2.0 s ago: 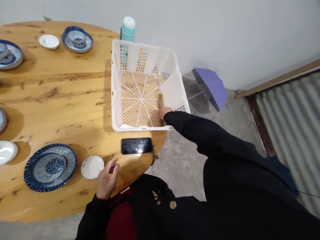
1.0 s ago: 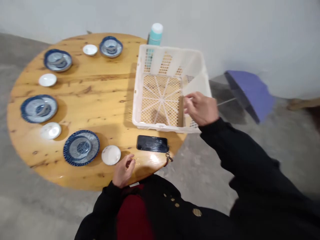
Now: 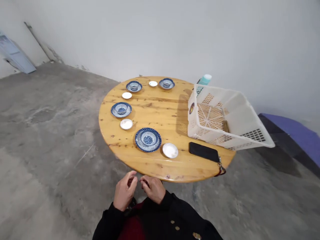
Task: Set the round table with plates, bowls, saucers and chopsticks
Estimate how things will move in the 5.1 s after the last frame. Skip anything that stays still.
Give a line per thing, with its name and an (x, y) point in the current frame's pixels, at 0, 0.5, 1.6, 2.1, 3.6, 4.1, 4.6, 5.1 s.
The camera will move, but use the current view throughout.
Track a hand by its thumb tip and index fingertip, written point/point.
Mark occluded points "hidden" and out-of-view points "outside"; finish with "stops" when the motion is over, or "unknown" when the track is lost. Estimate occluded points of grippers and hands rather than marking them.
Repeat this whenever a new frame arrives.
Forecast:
blue patterned bowl: (167, 83) (167, 83) (167, 83) (167, 83) (170, 81) (170, 79) (136, 85) (136, 90)
left hand: (136, 177)/(137, 174) (102, 167)/(104, 164) (82, 110)/(86, 111) (91, 96)/(94, 98) (167, 76)/(164, 78) (165, 73)/(163, 75) (139, 77)/(140, 80) unknown
right hand: (142, 183)/(139, 184) (107, 175)/(107, 177) (85, 120)/(86, 121) (90, 105)/(90, 107) (122, 84)/(121, 88) (129, 81)/(128, 85) (135, 79)/(136, 83) (134, 86)/(136, 91)

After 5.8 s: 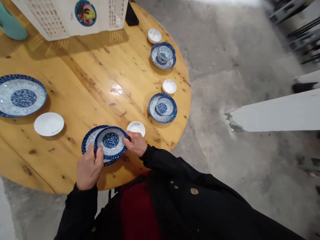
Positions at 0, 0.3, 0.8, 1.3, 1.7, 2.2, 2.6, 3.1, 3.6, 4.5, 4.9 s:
blue patterned bowl: (111, 142) (157, 117) (183, 99) (179, 100) (177, 99) (180, 102) (212, 100) (245, 76) (227, 50) (183, 25) (177, 29)
left hand: (101, 147)/(102, 147) (142, 123)/(141, 125) (166, 107)/(158, 104) (165, 107)/(156, 106) (162, 107)/(153, 108) (163, 109)/(160, 108) (194, 105)/(187, 104) (227, 84)/(218, 87) (212, 61)/(206, 66) (172, 51)/(165, 57) (169, 53)/(160, 61)
right hand: (124, 138)/(123, 142) (163, 115)/(162, 119) (181, 100)/(179, 104) (175, 101)/(170, 95) (172, 101)/(168, 98) (177, 104)/(177, 108) (209, 102)/(204, 107) (237, 80)/(233, 86) (223, 53)/(222, 58) (173, 35)/(168, 41) (169, 40)/(162, 44)

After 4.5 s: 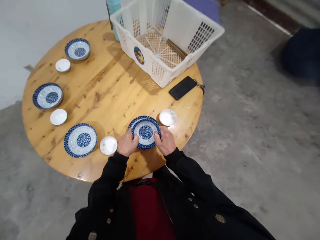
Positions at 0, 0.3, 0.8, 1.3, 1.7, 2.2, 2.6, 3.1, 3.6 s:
blue patterned bowl: (146, 132) (147, 132) (144, 132) (147, 130) (163, 141) (190, 159) (223, 140) (262, 110) (247, 33)
right hand: (155, 131)/(154, 130) (156, 130)/(154, 126) (152, 128)/(150, 123) (153, 134)/(149, 127) (177, 143)/(168, 132) (203, 166)/(193, 155) (244, 145)/(226, 139) (284, 107)/(258, 107) (266, 30)/(262, 33)

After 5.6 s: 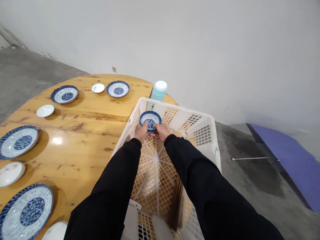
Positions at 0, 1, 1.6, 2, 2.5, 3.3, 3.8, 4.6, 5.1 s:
blue patterned bowl: (150, 121) (156, 126) stops
right hand: (152, 127)/(152, 125) outside unknown

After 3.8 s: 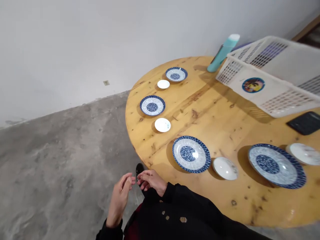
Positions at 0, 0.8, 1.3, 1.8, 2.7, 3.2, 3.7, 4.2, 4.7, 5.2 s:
blue patterned plate: (176, 75) (176, 75) (176, 73) (180, 68) (153, 106) (155, 104) (155, 104) (155, 104) (152, 104) (157, 173)
left hand: (133, 176)/(135, 176) (148, 82)/(148, 87) (168, 69)/(166, 72) (165, 67)/(166, 71) (147, 93)/(143, 93) (151, 94)/(145, 92) (151, 94)/(146, 92) (154, 92)/(152, 94) (151, 90)/(148, 92) (157, 153)/(151, 152)
right hand: (140, 179)/(139, 180) (153, 131)/(150, 137) (145, 117)/(143, 124) (146, 111)/(145, 119) (156, 110)/(155, 112) (159, 109)/(159, 114) (160, 109)/(159, 115) (155, 110)/(154, 109) (152, 113)/(152, 111) (156, 195)/(153, 197)

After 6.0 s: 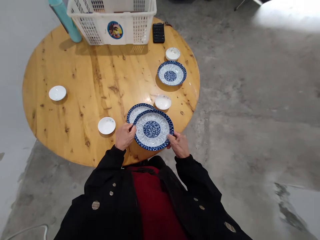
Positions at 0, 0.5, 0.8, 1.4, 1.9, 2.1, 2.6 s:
blue patterned plate: (153, 130) (145, 119) (145, 120) (143, 120) (140, 119) (141, 118) (150, 127)
left hand: (134, 127)/(131, 134) (129, 121)/(130, 122) (129, 123)/(130, 123) (128, 122)/(128, 121) (128, 119)/(126, 122) (129, 119)/(130, 122) (137, 126)/(136, 131)
right hand: (168, 136)/(168, 139) (160, 119)/(158, 119) (159, 119)/(157, 117) (157, 119)/(156, 114) (154, 117)/(154, 116) (153, 118)/(152, 119) (164, 127)/(166, 130)

